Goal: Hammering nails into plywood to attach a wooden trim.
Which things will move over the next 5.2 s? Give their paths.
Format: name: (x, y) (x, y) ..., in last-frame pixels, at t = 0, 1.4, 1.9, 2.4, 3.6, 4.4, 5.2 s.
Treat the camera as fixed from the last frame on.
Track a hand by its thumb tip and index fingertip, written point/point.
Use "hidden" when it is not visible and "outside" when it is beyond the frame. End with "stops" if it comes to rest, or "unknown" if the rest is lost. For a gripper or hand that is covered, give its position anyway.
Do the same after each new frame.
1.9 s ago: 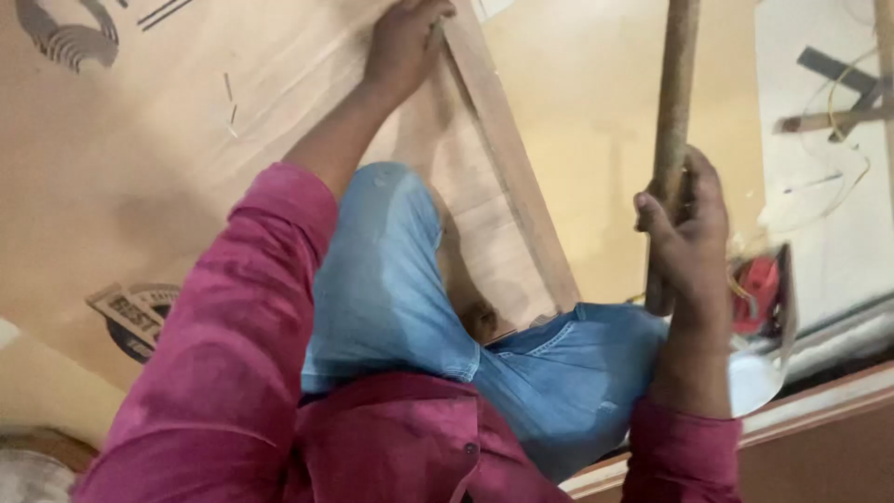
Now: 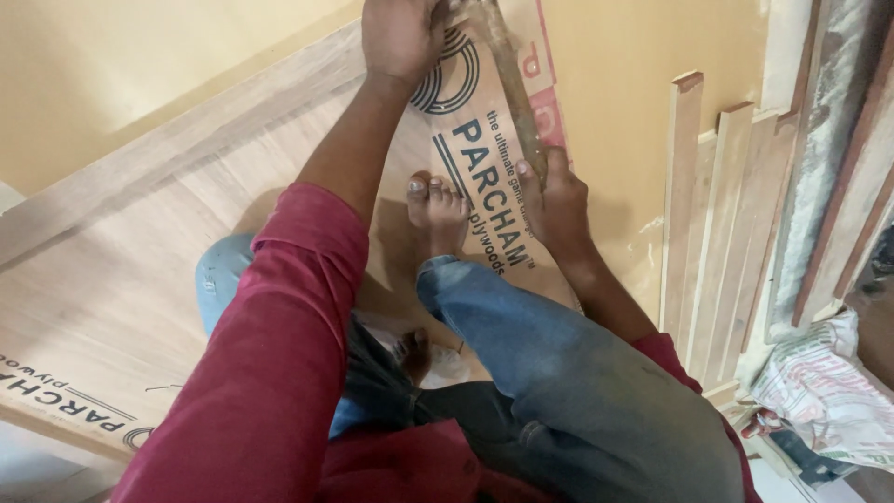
wooden-handled hammer: (508, 73) (545, 73) (534, 69) (533, 51) (556, 55) (536, 64) (536, 73)
left hand: (442, 8)/(441, 2) (433, 39)/outside (436, 29)/outside (435, 20)/outside (434, 26)/outside (423, 33)/outside outside
right hand: (525, 165)/(533, 163) (530, 153)/(533, 157) (526, 151)/(528, 153) (521, 150)/(520, 143) (524, 152)/(523, 145) (503, 159)/(518, 141) (511, 120)/(532, 100)

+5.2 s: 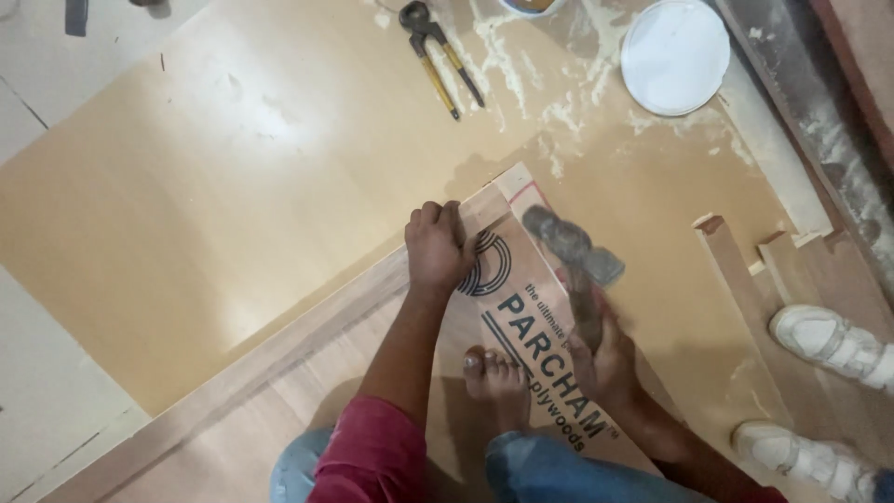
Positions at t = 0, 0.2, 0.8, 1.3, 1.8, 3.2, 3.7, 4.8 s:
wooden-handled hammer: (578, 279) (532, 266) (534, 259) (531, 254) (532, 248) (557, 247) (520, 272) (564, 290)
left hand: (474, 238)/(456, 204) (476, 242)/(458, 208) (432, 274)/(414, 242) (285, 352)/(263, 324) (281, 348)/(256, 319) (244, 388)/(202, 372) outside (256, 419)/(252, 414)
right hand: (565, 323)/(580, 300) (563, 332)/(577, 318) (559, 322)/(580, 315) (549, 320)/(569, 312) (553, 310)/(571, 298) (567, 322)/(582, 310) (542, 340)/(562, 329) (582, 350)/(595, 355)

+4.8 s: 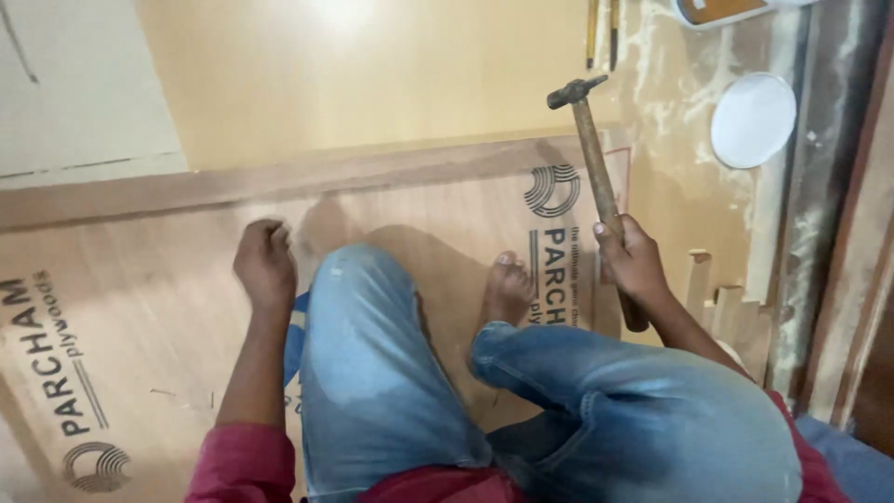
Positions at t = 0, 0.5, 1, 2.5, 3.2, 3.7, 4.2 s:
wooden-handled hammer: (598, 175) (576, 177) (528, 186) (568, 170) (513, 180) (606, 194) (524, 199)
left hand: (284, 228)/(280, 224) (453, 126)/(458, 122) (445, 136)/(451, 129) (424, 159)/(414, 125) stops
right hand: (599, 226)/(604, 237) (570, 228)/(571, 227) (537, 236)/(542, 230) (559, 234)/(556, 234) (524, 235)/(530, 233) (554, 244)/(546, 245) (521, 248)/(530, 249)

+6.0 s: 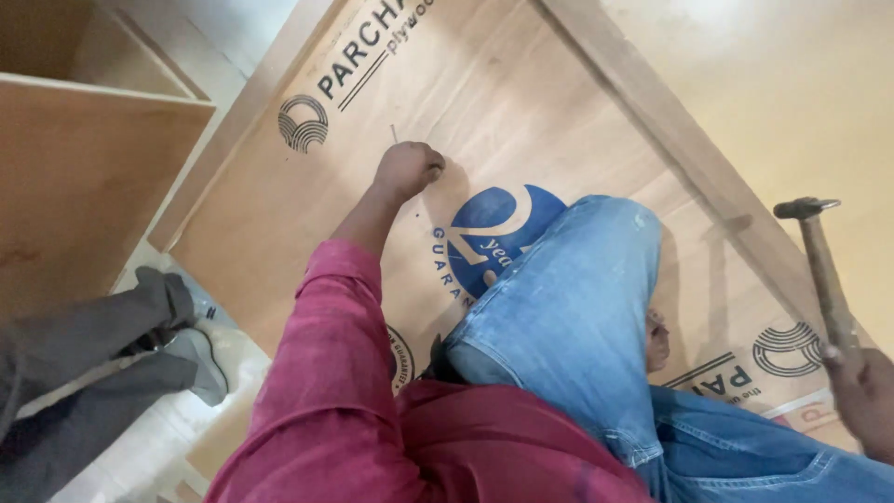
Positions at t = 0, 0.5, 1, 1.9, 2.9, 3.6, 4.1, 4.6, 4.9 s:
wooden-handled hammer: hidden hidden (857, 209) (832, 255) (758, 240) (782, 241) (774, 229) (790, 247) (751, 225)
left hand: (434, 180)/(438, 176) (375, 178)/(375, 174) (378, 170)/(371, 172) (732, 152)/(744, 149) (723, 156)/(735, 153) (702, 171)/(736, 117) (700, 167)/(726, 119) stops

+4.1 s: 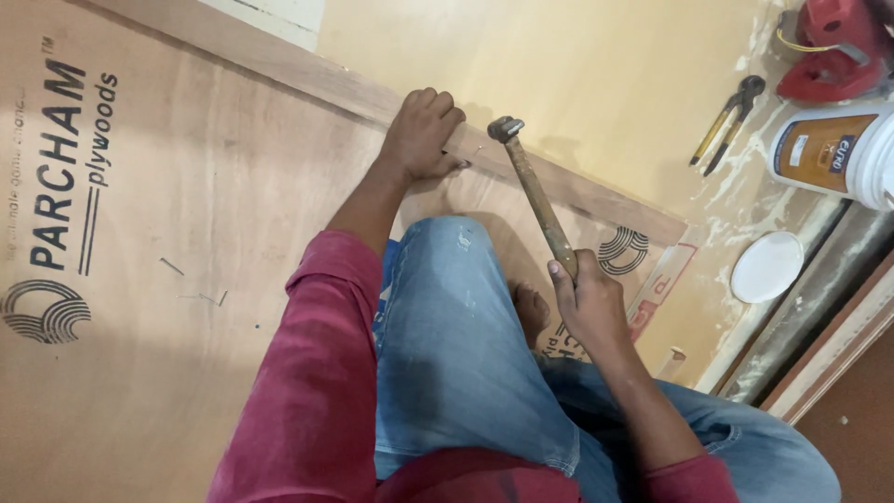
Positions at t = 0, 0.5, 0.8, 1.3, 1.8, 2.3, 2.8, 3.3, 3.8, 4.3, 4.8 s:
wooden-handled hammer: (539, 204) (555, 217) (524, 204) (561, 248) (522, 219) (529, 201) (526, 197) (501, 175) (502, 173) (499, 167) (526, 182)
left hand: (464, 167)/(459, 120) (461, 169)/(457, 122) (459, 166)/(456, 121) (457, 170)/(453, 124) (455, 172)/(450, 126) (454, 171)/(449, 126) (452, 166)/(439, 115) (180, 321)/(171, 310) (193, 295)/(184, 292) (233, 322)/(235, 317) (324, 176)/(307, 157)
right hand: (552, 263)/(569, 266) (550, 272)/(571, 260) (536, 260)/(553, 259) (544, 271)/(550, 263) (532, 257)/(547, 257) (539, 243)/(554, 246) (536, 238)/(552, 241) (516, 218)/(536, 221) (519, 216)/(538, 215) (517, 211)/(539, 214) (536, 221)/(552, 231)

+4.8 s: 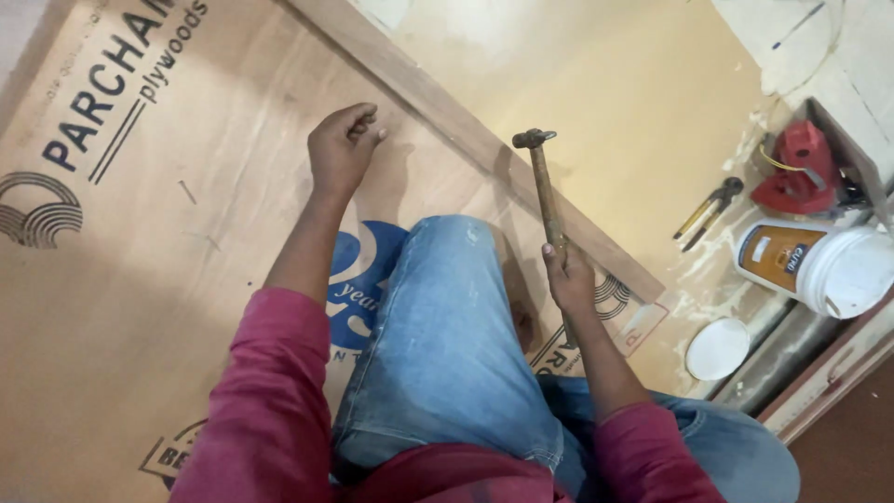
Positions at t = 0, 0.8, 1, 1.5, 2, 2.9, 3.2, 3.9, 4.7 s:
wooden-handled hammer: (548, 210) (499, 152) (482, 132) (483, 114) (472, 130) (490, 141) (483, 131) (480, 136) (476, 144)
small steel nail: (369, 127) (428, 101) (423, 92) (427, 95) (424, 94) (428, 96) (428, 96) (428, 96) hidden
left hand: (377, 130)/(370, 106) (416, 83)/(425, 85) (421, 85)/(424, 84) (424, 86)/(426, 88) (424, 88)/(422, 88) (404, 103)/(395, 44) stops
right hand: (547, 246)/(554, 261) (519, 208)/(527, 217) (504, 194)/(518, 196) (506, 182)/(524, 183) (493, 185)/(516, 193) (511, 193)/(527, 199) (508, 190)/(524, 192) (507, 190)/(525, 190) (495, 188)/(514, 186)

